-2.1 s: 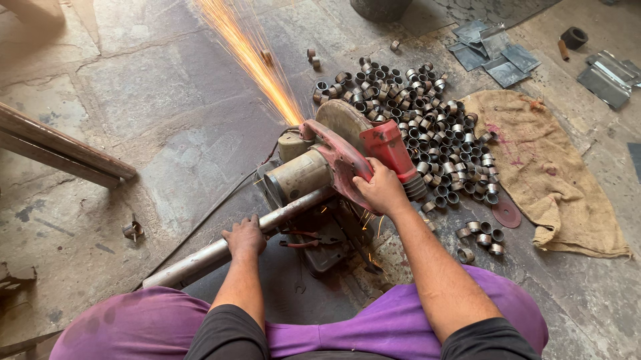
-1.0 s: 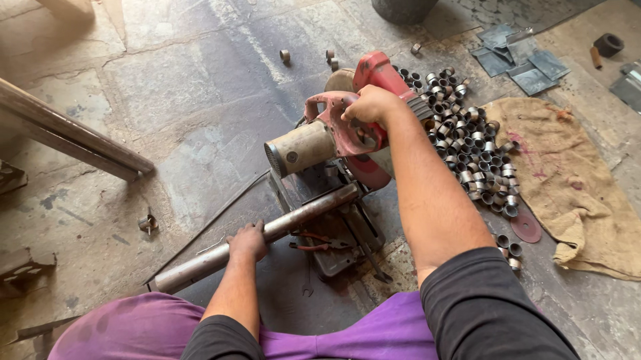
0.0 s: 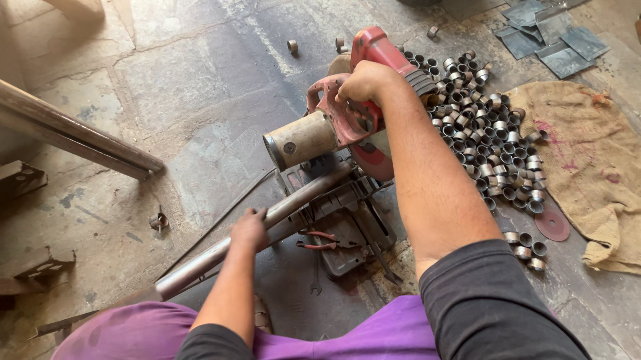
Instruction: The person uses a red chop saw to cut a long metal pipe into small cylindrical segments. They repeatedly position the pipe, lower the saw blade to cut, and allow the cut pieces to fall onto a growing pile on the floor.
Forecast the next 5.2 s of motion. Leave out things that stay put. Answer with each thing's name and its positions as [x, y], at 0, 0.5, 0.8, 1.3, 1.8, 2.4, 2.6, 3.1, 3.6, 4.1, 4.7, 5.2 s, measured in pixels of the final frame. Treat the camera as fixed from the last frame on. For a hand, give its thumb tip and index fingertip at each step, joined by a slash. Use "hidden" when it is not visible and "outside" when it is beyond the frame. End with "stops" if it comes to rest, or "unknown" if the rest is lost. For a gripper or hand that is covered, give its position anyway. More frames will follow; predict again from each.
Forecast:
long metal pipe: [256, 229] [262, 223] [269, 221] [264, 223] [260, 236] [273, 229] stops
red chop saw: [345, 113] [345, 114] [345, 113] [344, 113] [345, 114] [345, 118] [345, 118] [345, 123] [353, 134] [356, 143] stops
left hand: [257, 233]/[264, 208] [264, 228]/[273, 204] [277, 228]/[283, 201] [273, 228]/[272, 205] [254, 244]/[263, 221] [279, 240]/[280, 209] [283, 237]/[277, 214] [283, 233]/[275, 217] [277, 235]/[276, 217] stops
right hand: [343, 101]/[352, 100] [344, 103]/[359, 94] [344, 104]/[359, 95] [343, 106]/[359, 99] [344, 104]/[358, 99] [345, 110]/[358, 101] [346, 111]/[359, 103] [348, 113]/[359, 110] [357, 131]/[364, 128] [363, 142]/[369, 135] stops

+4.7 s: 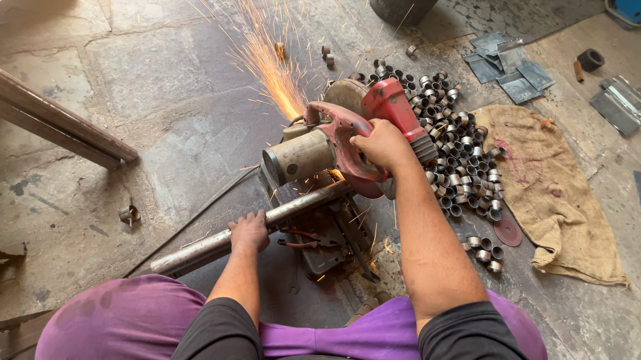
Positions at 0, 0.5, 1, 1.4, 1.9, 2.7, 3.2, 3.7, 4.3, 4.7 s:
red chop saw: [348, 143] [348, 145] [349, 146] [349, 148] [350, 150] [350, 154] [350, 158] stops
right hand: [353, 142]/[361, 138] [354, 145]/[362, 140] [355, 147]/[362, 141] [354, 150]/[364, 143] [356, 154]/[365, 146] [360, 164]/[369, 151] [361, 168]/[371, 154] [362, 172]/[373, 159] [364, 177]/[373, 163] [366, 180]/[375, 168]

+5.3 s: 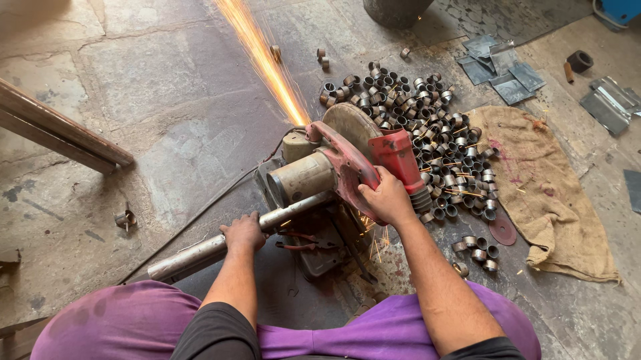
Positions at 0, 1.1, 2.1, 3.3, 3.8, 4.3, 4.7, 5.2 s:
long metal pipe: [248, 229] [245, 233] [251, 226] [224, 218] [218, 218] [243, 212] [236, 223] [246, 220]
red chop saw: [347, 167] [336, 137] [333, 130] [327, 120] stops
left hand: [267, 237]/[256, 215] [249, 237]/[254, 219] [251, 231]/[257, 210] [225, 224]/[228, 204] [225, 225]/[229, 196] [245, 220]/[252, 194] [234, 235]/[233, 210] [251, 230]/[249, 207]
right hand: [360, 187]/[369, 174] [340, 132]/[343, 128] [335, 122]/[342, 118] [325, 107]/[337, 102] [327, 107]/[339, 105] [324, 109]/[338, 103] [327, 109]/[338, 105] [327, 115]/[333, 114]

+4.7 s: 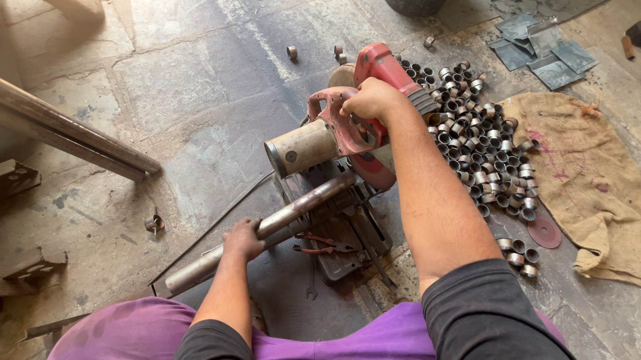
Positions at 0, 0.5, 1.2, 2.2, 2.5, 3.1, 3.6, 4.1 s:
red chop saw: [348, 126] [345, 130] [348, 146] [352, 148] [353, 150] [352, 152] [353, 153] [355, 157]
left hand: [260, 243]/[259, 218] [276, 238]/[275, 215] stops
right hand: [347, 115]/[359, 109] [347, 121]/[353, 119] [357, 144]/[360, 143] [359, 147]/[365, 140] [359, 147]/[366, 141] [360, 150]/[369, 145] [362, 153]/[371, 144] [363, 158]/[373, 145]

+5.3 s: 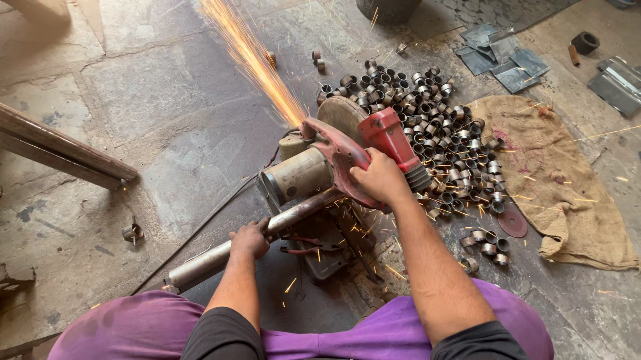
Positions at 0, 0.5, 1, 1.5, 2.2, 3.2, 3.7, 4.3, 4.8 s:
red chop saw: [345, 161] [346, 163] [345, 166] [346, 168] [347, 169] [339, 146] [332, 130] stops
left hand: [270, 238]/[267, 217] [270, 238]/[268, 217] [271, 238]/[268, 217] [272, 239]/[266, 216] [274, 240]/[262, 215] [258, 244]/[253, 209] [252, 241]/[256, 217] [267, 240]/[258, 211] [260, 238]/[253, 222]
right hand: [354, 171]/[362, 157] [355, 175]/[363, 162] [355, 179]/[364, 163] [356, 183]/[364, 168] [358, 185]/[366, 169] [345, 142]/[354, 131] [336, 128]/[332, 121] stops

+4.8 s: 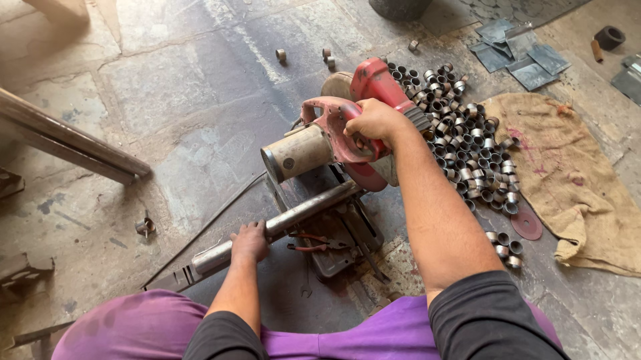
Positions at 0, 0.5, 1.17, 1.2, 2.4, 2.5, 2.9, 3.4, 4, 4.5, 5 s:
red chop saw: [344, 134] [347, 144] [350, 148] [350, 149] [352, 151] [353, 151] [354, 153] [356, 155] [357, 160] [357, 163] [357, 166]
right hand: [349, 134]/[345, 126] [355, 145]/[356, 143] [358, 151]/[357, 141] [358, 151]/[358, 141] [361, 153]/[364, 146] [361, 154]/[364, 146] [362, 157]/[363, 146] [365, 164]/[367, 147] [367, 171]/[371, 153] [368, 177]/[373, 157] [369, 183]/[374, 162]

